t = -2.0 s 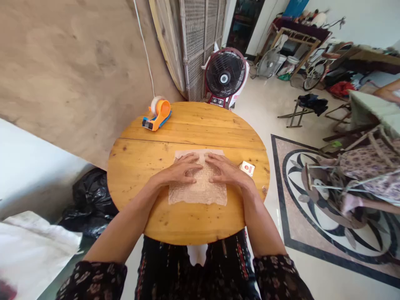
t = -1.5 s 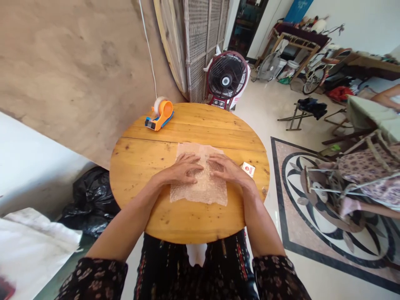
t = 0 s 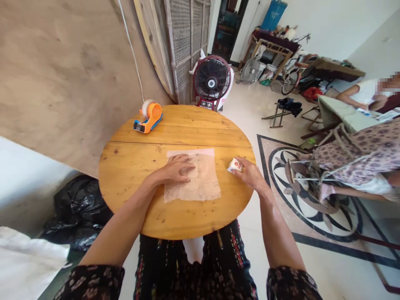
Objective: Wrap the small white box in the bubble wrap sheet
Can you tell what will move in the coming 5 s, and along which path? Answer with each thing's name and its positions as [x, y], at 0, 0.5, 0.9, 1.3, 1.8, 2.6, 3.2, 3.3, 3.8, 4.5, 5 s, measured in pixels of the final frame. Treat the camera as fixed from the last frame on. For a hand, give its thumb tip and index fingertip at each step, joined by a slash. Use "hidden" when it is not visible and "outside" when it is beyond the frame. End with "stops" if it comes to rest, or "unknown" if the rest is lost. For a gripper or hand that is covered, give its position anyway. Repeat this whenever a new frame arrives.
small white box with red logo: [235, 166] [200, 172] [194, 170] stops
left hand: [188, 180]/[194, 168] [187, 179]/[195, 167] [187, 179]/[195, 163] [187, 181]/[194, 159] [185, 182]/[194, 158] [185, 182]/[194, 157] [186, 180]/[194, 158] [183, 177]/[193, 157] [176, 175]/[185, 156] [181, 179]/[187, 161] [181, 179]/[187, 158]
right hand: [234, 171]/[234, 158] [199, 183]/[195, 164] [194, 177]/[188, 163] [194, 177]/[188, 159] [195, 177]/[190, 163] [196, 163]/[190, 158] [200, 155]/[197, 149] [199, 156]/[196, 151] [199, 160]/[195, 150] [196, 177]/[190, 163] [195, 177]/[190, 163]

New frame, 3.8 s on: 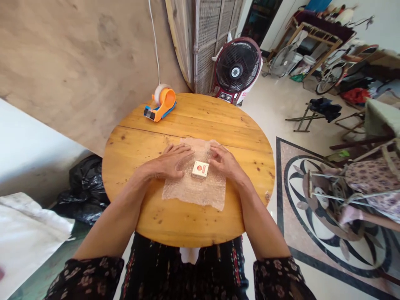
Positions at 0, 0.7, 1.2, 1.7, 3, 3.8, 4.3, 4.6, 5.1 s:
pinkish bubble wrap sheet: [196, 174] [196, 176] [196, 176] [196, 176] [202, 174] [207, 163] [209, 163] [209, 166] [206, 164]
left hand: [181, 173]/[194, 154] [186, 179]/[195, 159] [186, 179]/[196, 156] [187, 179]/[196, 157] [183, 199]/[191, 179] [200, 172]/[196, 173] [202, 166]/[199, 167] [202, 166]/[200, 168] [203, 169]/[200, 171]
right hand: [210, 160]/[206, 148] [203, 180]/[199, 163] [203, 180]/[198, 162] [202, 180]/[198, 162] [213, 148]/[209, 138] [215, 147]/[209, 141] [217, 148]/[208, 143] [211, 166]/[207, 158] [212, 152]/[203, 145]

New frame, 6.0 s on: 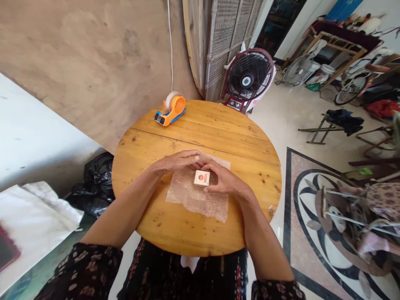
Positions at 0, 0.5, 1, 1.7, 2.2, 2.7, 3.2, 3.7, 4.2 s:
pinkish bubble wrap sheet: [199, 185] [198, 185] [199, 185] [194, 184] [197, 181] [197, 174] [198, 168] [201, 169] [203, 170]
left hand: [203, 158]/[207, 163] [203, 163]/[207, 163] [200, 183]/[213, 167] [197, 181]/[211, 158] [195, 181]/[209, 156] unknown
right hand: [204, 191]/[200, 171] [205, 184]/[199, 168] [207, 187]/[205, 163] [204, 211]/[196, 184] [197, 223]/[194, 212] [207, 195]/[202, 193] [211, 170]/[208, 172] [212, 172]/[212, 174] [213, 172]/[212, 172]

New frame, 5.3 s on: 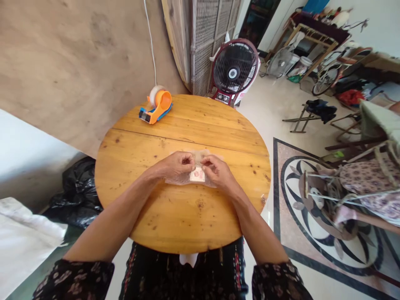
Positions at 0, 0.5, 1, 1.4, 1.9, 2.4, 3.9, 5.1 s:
left hand: [195, 168]/[192, 169] [197, 169]/[192, 169] [200, 169]/[193, 170] [187, 172]/[182, 169] [185, 175]/[173, 179] [186, 176]/[180, 176] [204, 170]/[193, 172] [199, 180]/[204, 178]
right hand: [205, 167]/[201, 165] [203, 169]/[197, 167] [196, 175]/[195, 173] [197, 175]/[194, 174] [198, 175]/[195, 175] [199, 176]/[197, 176] [200, 177]/[196, 177] [203, 177]/[198, 170]

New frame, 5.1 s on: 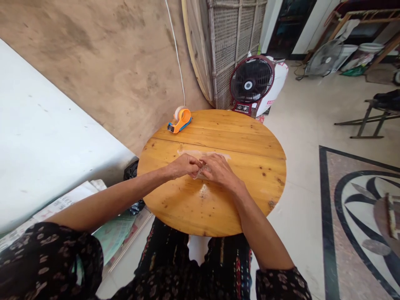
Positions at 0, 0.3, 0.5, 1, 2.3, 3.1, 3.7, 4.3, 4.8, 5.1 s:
pinkish bubble wrap sheet: [201, 163] [203, 164] [204, 164] [205, 160] [209, 163] [212, 163] [208, 160] stops
right hand: [203, 170]/[200, 165] [210, 167]/[202, 163] [210, 163]/[201, 161] [209, 154]/[204, 150] [208, 143]/[208, 139] [210, 142]/[208, 142] [220, 142]/[222, 138] [218, 173]/[218, 168] [215, 159]/[219, 168] [218, 160]/[221, 164]

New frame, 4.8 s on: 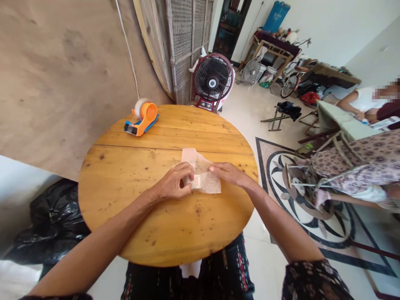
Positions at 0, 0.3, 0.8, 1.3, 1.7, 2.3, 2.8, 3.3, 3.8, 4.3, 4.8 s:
pinkish bubble wrap sheet: [201, 172] [201, 173] [199, 173] [196, 172] [194, 172] [186, 168] [187, 170] [186, 169] stops
left hand: [187, 185]/[192, 182] [187, 186]/[191, 182] [188, 185]/[192, 182] [187, 185]/[192, 183] [187, 185]/[191, 183] [188, 186]/[191, 183] [189, 185]/[192, 179] [187, 186]/[193, 180] [197, 179]/[190, 183] [189, 183]/[192, 182] [189, 181]/[192, 182]
right hand: [210, 168]/[212, 176] [213, 169]/[212, 171] [208, 178]/[211, 182] [205, 177]/[207, 176] [199, 173]/[205, 171] [191, 170]/[193, 164] [198, 180]/[193, 162] [198, 186]/[191, 163] [203, 179]/[191, 157] [202, 171]/[189, 157] [191, 167]/[189, 161]

